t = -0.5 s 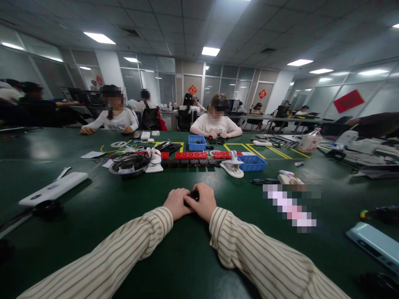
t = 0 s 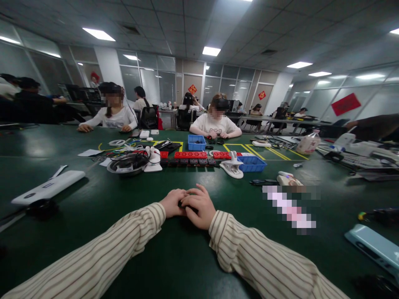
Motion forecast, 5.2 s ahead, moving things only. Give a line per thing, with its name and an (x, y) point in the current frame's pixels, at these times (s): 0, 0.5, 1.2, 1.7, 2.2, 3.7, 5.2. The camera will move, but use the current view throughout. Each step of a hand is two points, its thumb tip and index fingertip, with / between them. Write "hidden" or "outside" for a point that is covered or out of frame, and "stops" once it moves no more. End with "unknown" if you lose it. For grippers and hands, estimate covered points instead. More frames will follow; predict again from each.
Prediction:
left hand: (188, 213)/(191, 203) (192, 212)/(188, 203) (192, 219)/(192, 198) (190, 214)/(191, 205) (194, 221)/(193, 198) (191, 218)/(191, 206) (188, 220)/(192, 206)
right hand: (188, 210)/(182, 210) (184, 203)/(190, 197) (182, 205)/(190, 194) (191, 206)/(187, 203) (183, 207)/(189, 194) (187, 207)/(186, 203) (185, 217)/(180, 210)

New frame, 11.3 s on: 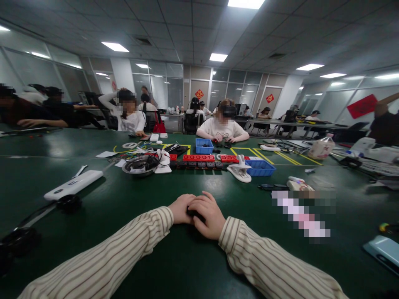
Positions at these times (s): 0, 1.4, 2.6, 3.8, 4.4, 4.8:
left hand: (195, 222)/(200, 206) (202, 226)/(197, 204) (200, 223)/(198, 209) (195, 221)/(196, 212) (199, 218)/(197, 208) (191, 223)/(194, 214)
right hand: (196, 219)/(188, 214) (192, 210)/(198, 202) (193, 210)/(195, 206) (198, 219)/(191, 221) (194, 207)/(198, 202) (198, 219)/(189, 216)

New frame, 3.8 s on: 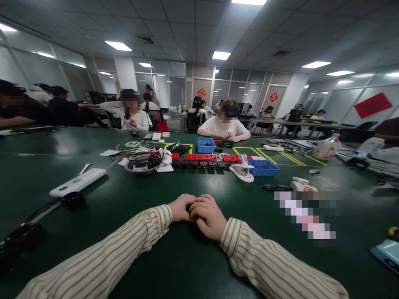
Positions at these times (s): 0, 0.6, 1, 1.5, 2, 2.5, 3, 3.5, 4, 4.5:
black round plastic cap: (193, 209) (200, 204) (194, 211) (199, 207) (197, 208) (195, 211) (197, 209) stops
black round plastic knob: (31, 235) (31, 235) (31, 235) (31, 235) (31, 235) (31, 235) (31, 235) (34, 232) (37, 230) (104, 205)
left hand: (197, 221)/(197, 211) (201, 218)/(198, 207) (193, 222)/(196, 214) (199, 219)/(196, 208) (199, 225)/(199, 203) (196, 222)/(197, 210) (196, 235)/(200, 201) (45, 195)/(12, 197) (48, 225)/(30, 219) (109, 205)/(107, 194)
right hand: (200, 219)/(192, 221) (196, 207)/(199, 202) (200, 219)/(190, 215) (193, 211)/(196, 203) (193, 215)/(192, 202) (198, 214)/(192, 209) (191, 216)/(195, 199) (191, 212)/(193, 207) stops

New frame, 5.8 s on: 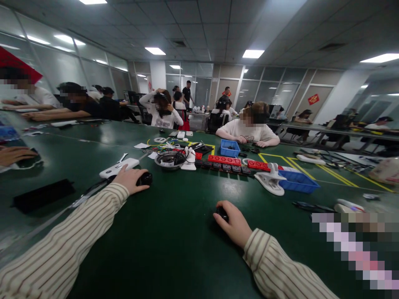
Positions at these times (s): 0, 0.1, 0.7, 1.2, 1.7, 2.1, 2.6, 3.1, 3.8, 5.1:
black round plastic base: (222, 216) (222, 216) (222, 215) (222, 216) (222, 216) (219, 215) (219, 222) (216, 222) (218, 220) (215, 222)
black round plastic cap: (223, 212) (223, 212) (223, 211) (223, 212) (223, 211) (221, 212) (221, 217) (219, 221) (220, 215) (218, 219)
left hand: (149, 186)/(148, 171) (145, 187)/(146, 166) (135, 173)/(137, 164) (125, 183)/(116, 176) (215, 223)/(209, 197) (220, 224)/(218, 213) (219, 242)/(222, 210) (214, 231)/(219, 219) (221, 232)/(217, 216) (213, 230)/(218, 216)

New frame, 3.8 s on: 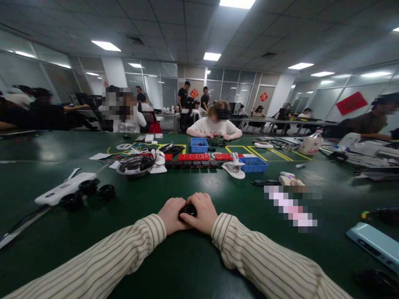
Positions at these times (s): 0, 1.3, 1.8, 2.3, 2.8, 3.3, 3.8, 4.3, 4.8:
black round plastic base: (186, 214) (183, 216) (185, 214) (110, 213) (87, 208) stops
black round plastic cap: (189, 209) (187, 213) (202, 194) (200, 197) (199, 198) (201, 194) (201, 196) (206, 207) (218, 210)
left hand: (192, 224)/(187, 211) (185, 225)/(189, 211) (191, 223)/(193, 210) (112, 219)/(116, 210) (93, 205)/(91, 192) (201, 207)/(196, 186) (197, 207)/(201, 199) (205, 218)/(207, 198) (220, 220)/(221, 206)
right hand: (182, 215)/(188, 207) (184, 220)/(180, 207) (196, 194)/(201, 189) (194, 199)/(198, 191) (194, 200)/(196, 190) (194, 198)/(198, 189) (196, 195)/(201, 187) (211, 182)/(209, 181) (224, 176)/(219, 179)

